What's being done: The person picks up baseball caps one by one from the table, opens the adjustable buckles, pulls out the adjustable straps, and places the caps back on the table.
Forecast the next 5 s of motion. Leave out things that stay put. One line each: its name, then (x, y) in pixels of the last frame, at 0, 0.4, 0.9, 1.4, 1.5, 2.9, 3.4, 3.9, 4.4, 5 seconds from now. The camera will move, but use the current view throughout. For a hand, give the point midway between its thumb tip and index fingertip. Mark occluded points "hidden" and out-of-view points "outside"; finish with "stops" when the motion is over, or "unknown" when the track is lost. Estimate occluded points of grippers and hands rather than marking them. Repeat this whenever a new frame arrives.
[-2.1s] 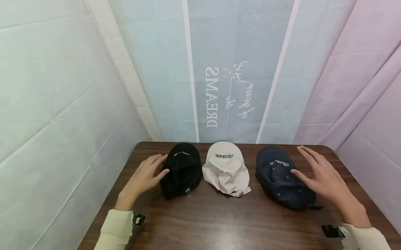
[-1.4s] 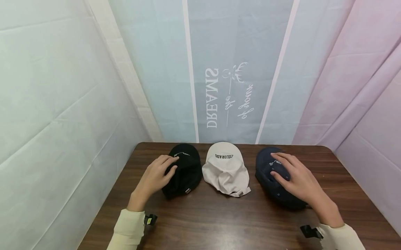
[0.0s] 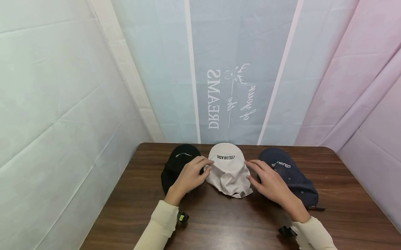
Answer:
white baseball cap: (227, 170) (227, 170) (228, 171) (228, 172) (228, 173) (233, 178) (233, 177) (232, 172) (230, 170) (230, 166)
left hand: (215, 167) (221, 168) (224, 173) (224, 173) (224, 173) (233, 180) (233, 183) (228, 178) (224, 173) (224, 171)
right hand: (250, 172) (246, 173) (241, 177) (241, 177) (241, 177) (247, 166) (249, 163) (250, 162) (246, 182) (250, 177)

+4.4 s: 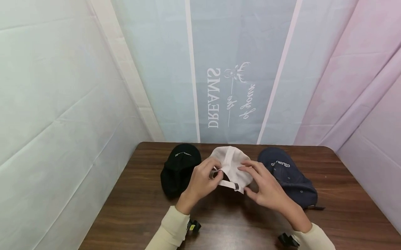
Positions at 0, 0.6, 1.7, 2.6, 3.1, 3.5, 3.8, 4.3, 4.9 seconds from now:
white baseball cap: (231, 168) (230, 163) (233, 169) (236, 182) (234, 188) (235, 191) (237, 197) (236, 202) (235, 207)
left hand: (224, 171) (224, 168) (226, 167) (222, 162) (223, 162) (225, 161) (232, 162) (243, 165) (238, 166)
right hand: (246, 180) (250, 174) (256, 165) (260, 163) (261, 164) (256, 162) (253, 164) (248, 168) (243, 171)

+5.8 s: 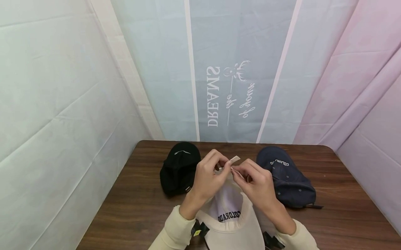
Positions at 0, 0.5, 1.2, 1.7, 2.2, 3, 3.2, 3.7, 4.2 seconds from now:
left hand: (233, 165) (232, 165) (233, 165) (225, 159) (226, 159) (234, 168) (237, 171) (234, 172) (230, 171)
right hand: (237, 174) (239, 177) (241, 178) (241, 181) (235, 178) (238, 176) (239, 176) stops

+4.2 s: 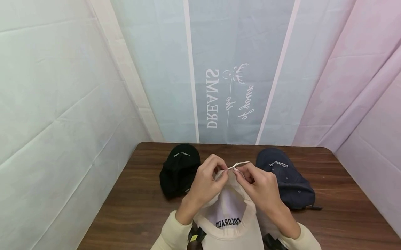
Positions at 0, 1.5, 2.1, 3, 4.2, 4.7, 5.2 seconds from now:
white baseball cap: (227, 214) (230, 215) (230, 211) (232, 203) (225, 170) (228, 165) (229, 171)
left hand: (229, 172) (234, 172) (227, 170) (219, 165) (208, 155) (218, 167) (223, 177)
right hand: (240, 174) (243, 176) (248, 172) (252, 170) (253, 180) (257, 173) (257, 174)

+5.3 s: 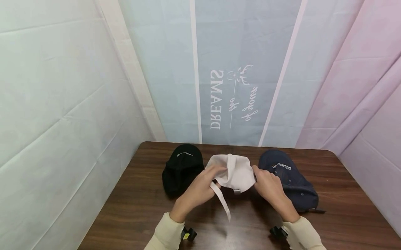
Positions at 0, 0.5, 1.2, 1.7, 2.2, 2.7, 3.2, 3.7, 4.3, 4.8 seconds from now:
black baseball cap: (184, 171) (184, 171) (184, 171) (184, 171) (184, 171) (184, 171) (184, 171) (184, 171) (185, 172) (186, 182)
left hand: (226, 178) (225, 182) (219, 186) (224, 187) (218, 186) (201, 177) (186, 171) (186, 170) (184, 169) (186, 166)
right hand: (259, 176) (254, 179) (251, 179) (250, 180) (251, 180) (232, 187) (217, 194) (205, 194) (202, 190) (205, 187)

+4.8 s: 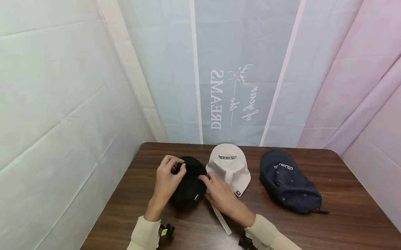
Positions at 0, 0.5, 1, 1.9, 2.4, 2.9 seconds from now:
black baseball cap: (187, 181) (189, 181) (188, 176) (189, 169) (191, 166) (196, 185)
left hand: (186, 166) (195, 172) (200, 185) (187, 167) (188, 163) (189, 160)
right hand: (205, 187) (206, 182) (209, 177) (206, 171) (209, 169) (211, 168)

